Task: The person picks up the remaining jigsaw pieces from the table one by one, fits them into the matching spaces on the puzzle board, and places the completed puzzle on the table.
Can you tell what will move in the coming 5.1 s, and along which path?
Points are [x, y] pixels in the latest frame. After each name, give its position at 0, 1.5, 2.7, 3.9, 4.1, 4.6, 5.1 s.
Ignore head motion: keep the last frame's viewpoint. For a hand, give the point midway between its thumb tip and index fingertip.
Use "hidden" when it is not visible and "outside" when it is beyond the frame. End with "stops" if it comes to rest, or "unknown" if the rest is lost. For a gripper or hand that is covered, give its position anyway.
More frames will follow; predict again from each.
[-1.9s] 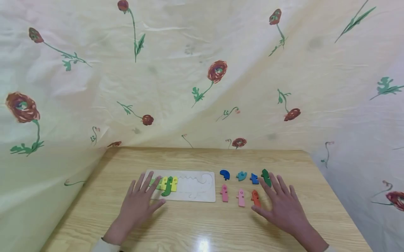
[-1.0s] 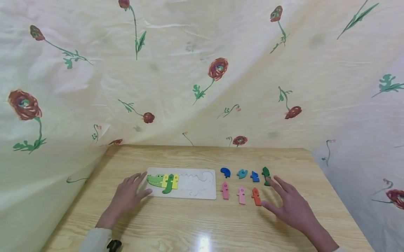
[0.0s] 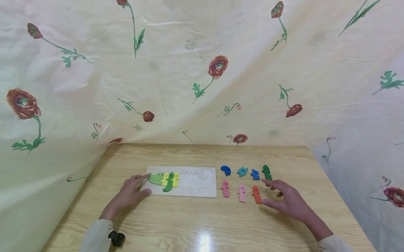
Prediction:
orange puzzle piece: [257, 195] [256, 194] [256, 190] [230, 170] [226, 169] [216, 168] [206, 168]
right hand: [269, 190] [263, 194] [262, 191] [235, 171] [231, 171] [221, 170] [211, 169]

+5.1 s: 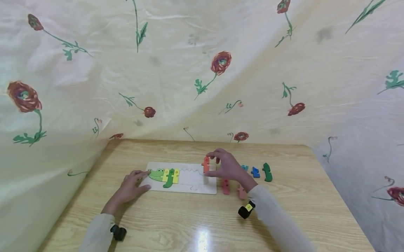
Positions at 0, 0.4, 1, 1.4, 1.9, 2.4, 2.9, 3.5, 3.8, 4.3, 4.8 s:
orange puzzle piece: [206, 165] [199, 165] [190, 169] [184, 172] [182, 173] [181, 175] stops
right hand: [211, 166] [204, 166] [195, 170] [189, 172] [186, 174] [186, 176] [186, 176] [186, 177] [187, 174] [197, 167] [216, 166]

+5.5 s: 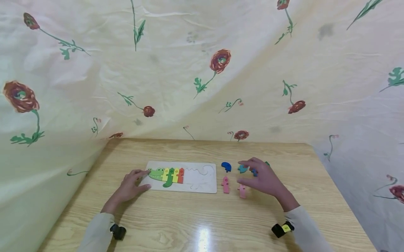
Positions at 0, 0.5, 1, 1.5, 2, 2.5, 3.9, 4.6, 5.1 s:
light pink puzzle piece: [242, 191] [242, 191] [242, 191] [242, 188] [243, 189] [244, 187] [222, 172] [207, 168] [199, 168]
right hand: [244, 172] [252, 182] [248, 187] [248, 190] [248, 190] [249, 188] [227, 173] [213, 168] [204, 168]

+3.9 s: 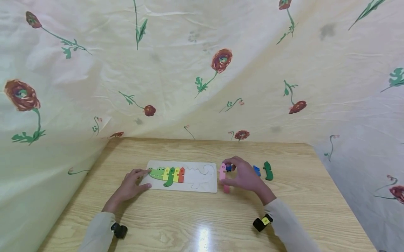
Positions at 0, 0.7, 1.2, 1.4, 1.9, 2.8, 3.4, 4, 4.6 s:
light pink puzzle piece: [223, 172] [208, 168] [200, 168] [197, 168] [192, 170] [188, 173] stops
right hand: [228, 173] [214, 168] [205, 168] [202, 169] [197, 171] [192, 174] stops

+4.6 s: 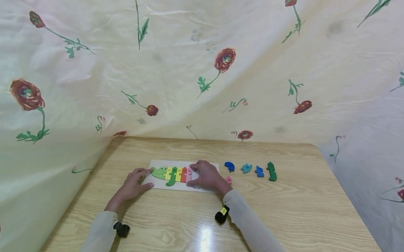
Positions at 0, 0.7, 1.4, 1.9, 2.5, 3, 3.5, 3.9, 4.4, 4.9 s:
right hand: [195, 175] [207, 166] [230, 172] [235, 178] [235, 185] [235, 186] [234, 186] [235, 186] [234, 184] [229, 179]

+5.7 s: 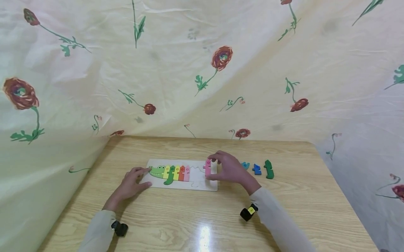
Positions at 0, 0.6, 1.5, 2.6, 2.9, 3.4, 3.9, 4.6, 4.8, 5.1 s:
dark pink puzzle piece: [208, 168] [199, 168] [194, 171] [192, 173] stops
right hand: [214, 169] [204, 169] [199, 173] [198, 174] [197, 175] [197, 175] [199, 172] [224, 160] [234, 159] [249, 158]

